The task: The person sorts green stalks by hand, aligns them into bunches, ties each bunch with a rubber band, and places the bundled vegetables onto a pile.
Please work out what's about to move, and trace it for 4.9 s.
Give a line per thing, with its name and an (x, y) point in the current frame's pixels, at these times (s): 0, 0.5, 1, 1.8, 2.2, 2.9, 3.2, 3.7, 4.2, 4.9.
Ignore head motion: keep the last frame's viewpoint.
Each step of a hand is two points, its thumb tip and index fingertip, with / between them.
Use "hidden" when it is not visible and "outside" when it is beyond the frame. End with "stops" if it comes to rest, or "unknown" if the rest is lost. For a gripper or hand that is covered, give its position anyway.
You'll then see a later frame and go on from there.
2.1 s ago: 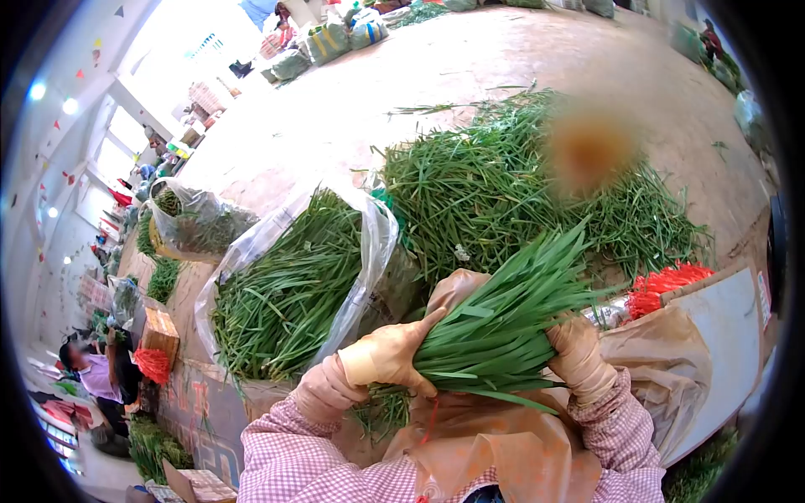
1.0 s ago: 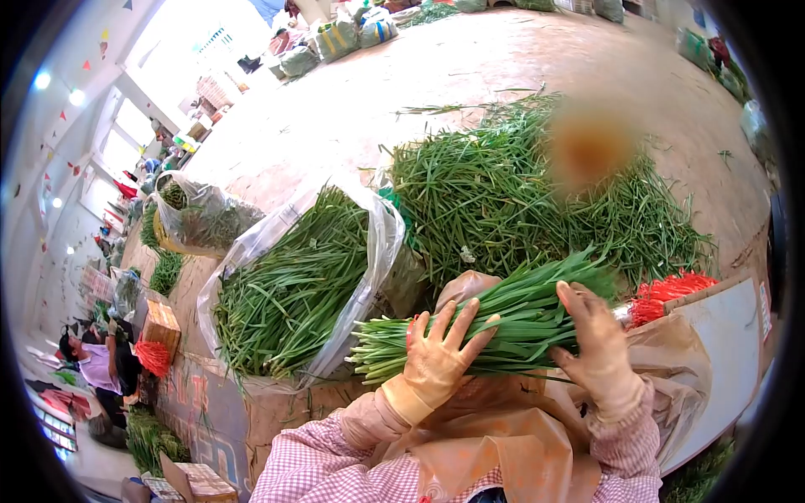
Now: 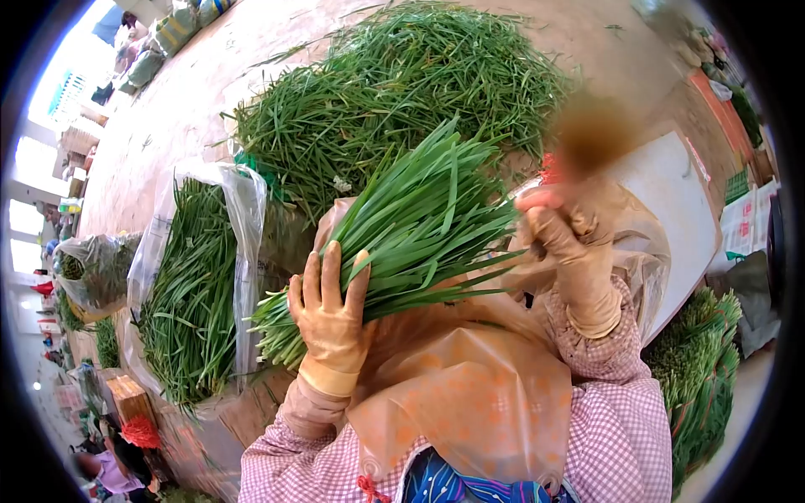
bunch of green stalks tied with a red band: (396, 245) (374, 256) (383, 253) (397, 244) (404, 247) (379, 268) (345, 291) (336, 255) (437, 279) (742, 311)
left hand: (372, 304)/(364, 254) (360, 293)/(370, 263) (371, 295)/(378, 265) (376, 320)/(370, 285) (383, 321)/(362, 286) (405, 334)/(416, 312) (370, 399)/(378, 386) (352, 286)/(332, 231) (434, 321)/(407, 216) (717, 444)/(757, 211)
right hand: (533, 205)/(525, 195) (392, 236)/(401, 229) (456, 211)/(455, 206) (534, 183)/(533, 188) (569, 192)/(564, 182) (474, 257)/(471, 224) (405, 305)/(371, 236) (430, 327)/(415, 247) (438, 355)/(472, 202) (698, 392)/(746, 274)

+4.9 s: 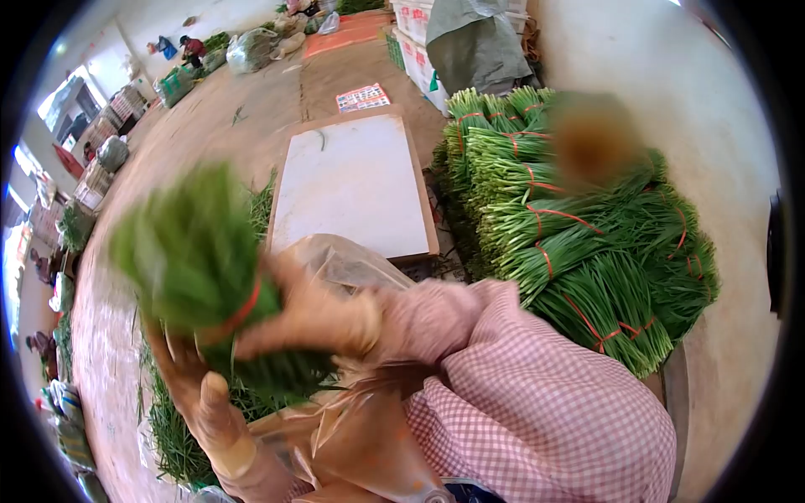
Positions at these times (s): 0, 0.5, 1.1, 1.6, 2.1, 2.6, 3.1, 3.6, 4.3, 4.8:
bunch of green stalks tied with a red band: (220, 289) (512, 24) (494, 113) hidden hidden hidden hidden hidden hidden hidden
left hand: (208, 382)/(156, 301) (258, 346)/(249, 336) (293, 366)/(285, 356) (290, 404)/(273, 390) (302, 427)/(278, 411) (295, 432)/(267, 415) (296, 458)/(277, 439) outside unknown
right hand: (243, 354)/(229, 251) (517, 41)/(519, 3) (485, 98)/(481, 90) (284, 213)/(289, 206) (266, 240)/(268, 233) (239, 205)/(245, 206) (310, 185)/(309, 173) outside outside outside

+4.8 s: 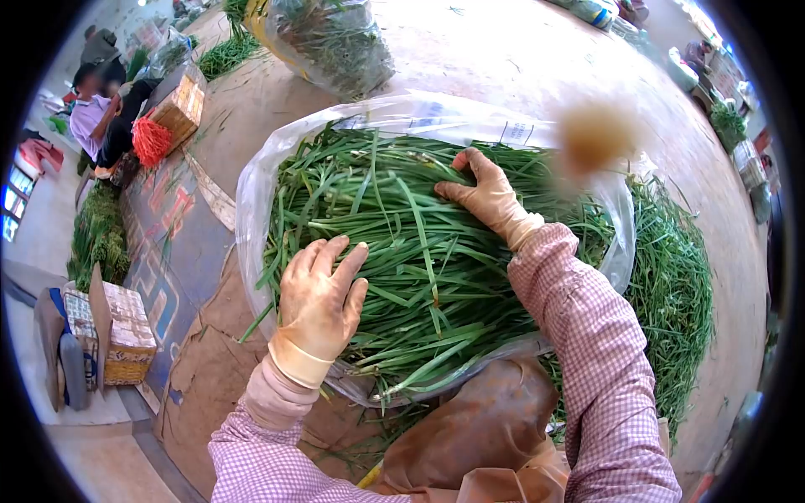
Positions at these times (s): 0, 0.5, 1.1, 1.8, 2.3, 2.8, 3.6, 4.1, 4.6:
loose bunch of green stalks: hidden hidden hidden (423, 182) (419, 187) (426, 201) (424, 209) (428, 214) (513, 194)
left hand: (360, 281)/(362, 247) (358, 285)/(365, 254) (357, 284)/(362, 254) (355, 289)/(361, 258) (358, 292)/(363, 259) (358, 292)/(362, 263) (359, 290)/(362, 265) (361, 294)/(363, 267) (366, 295)/(359, 257)
right hand: (437, 192)/(455, 169) (430, 172)/(436, 172) (392, 146)/(403, 135) (378, 219)/(390, 168) (398, 223)/(405, 162) (402, 233)/(399, 173) (382, 247)/(370, 179) (391, 251)/(382, 187) (502, 184)/(501, 142)

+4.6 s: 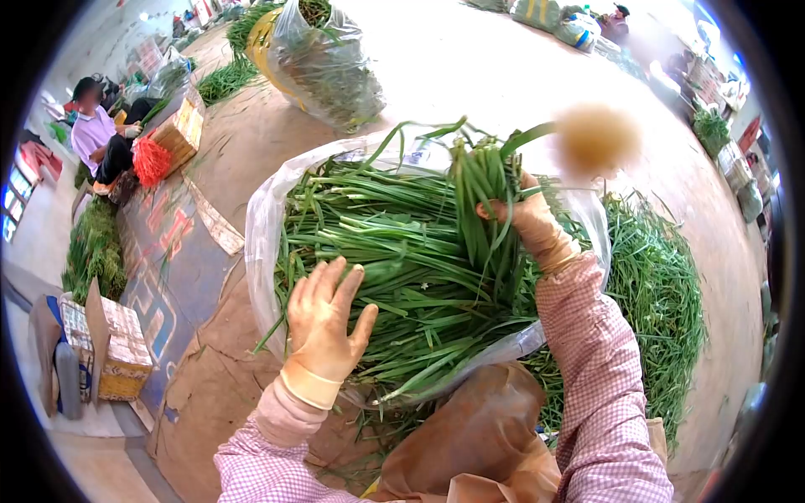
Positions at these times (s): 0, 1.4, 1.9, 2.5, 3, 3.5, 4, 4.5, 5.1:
loose bunch of green stalks: (491, 214) (616, 392) (613, 415) (621, 446) (612, 429) (653, 383) (662, 335) (626, 412) (547, 436)
left hand: (366, 305)/(361, 270) (674, 282)/(644, 290) (665, 402)/(639, 389) (650, 469)/(638, 445) (595, 478)/(595, 472) (662, 399)/(654, 405) (669, 326)/(662, 315) (599, 441)/(618, 420) (471, 479)/(501, 460)
right hand: (480, 206)/(479, 170) (704, 359)/(692, 338) (676, 405)/(665, 391) (661, 409)/(652, 397) (651, 406)/(641, 393) (641, 411)/(631, 392) (642, 422)/(619, 397) (648, 405)/(638, 381) (700, 370)/(693, 366)

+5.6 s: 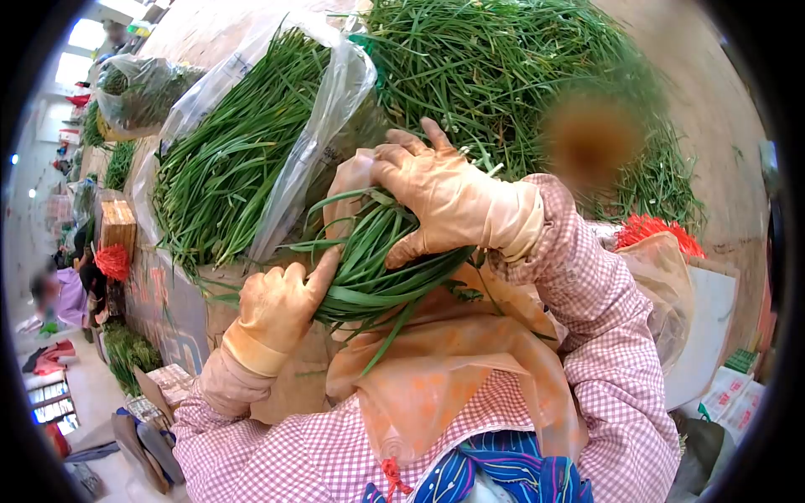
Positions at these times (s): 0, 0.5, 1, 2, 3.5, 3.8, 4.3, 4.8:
loose bunch of green stalks: (390, 258) (394, 264) (405, 255) (390, 282) (397, 263) (407, 268) (400, 275) (417, 217)
left hand: (307, 293)/(331, 245) (318, 292)/(322, 245) (345, 313)/(325, 262) (313, 303)/(311, 262) (340, 312)/(327, 275) (330, 312)/(324, 282) (338, 317)/(329, 267) (348, 183)/(374, 133)
right hand: (394, 245)/(377, 166) (450, 122)/(443, 125) (551, 146)/(560, 115) (404, 249)/(405, 230) (516, 183)/(508, 149) (474, 193)/(471, 185) (442, 224)/(451, 207) (530, 203)/(539, 177)

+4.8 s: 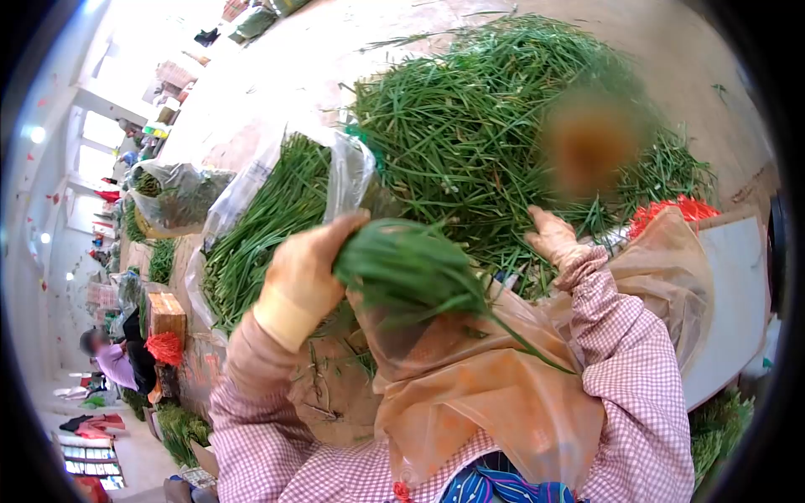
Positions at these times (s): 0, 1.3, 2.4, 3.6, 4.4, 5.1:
loose bunch of green stalks: (409, 270) (430, 303) (471, 300) (453, 324) (438, 323) (523, 232)
left hand: (353, 256)/(363, 216) (383, 415)/(387, 367) (467, 286)/(485, 289) (463, 291)/(476, 280) (458, 283)/(461, 261) (423, 274)/(442, 273)
right hand: (528, 235)/(531, 209) (471, 223)/(449, 223) (586, 147)/(567, 143) (530, 198)/(502, 186) (467, 255)/(449, 241) (608, 152)/(606, 144)

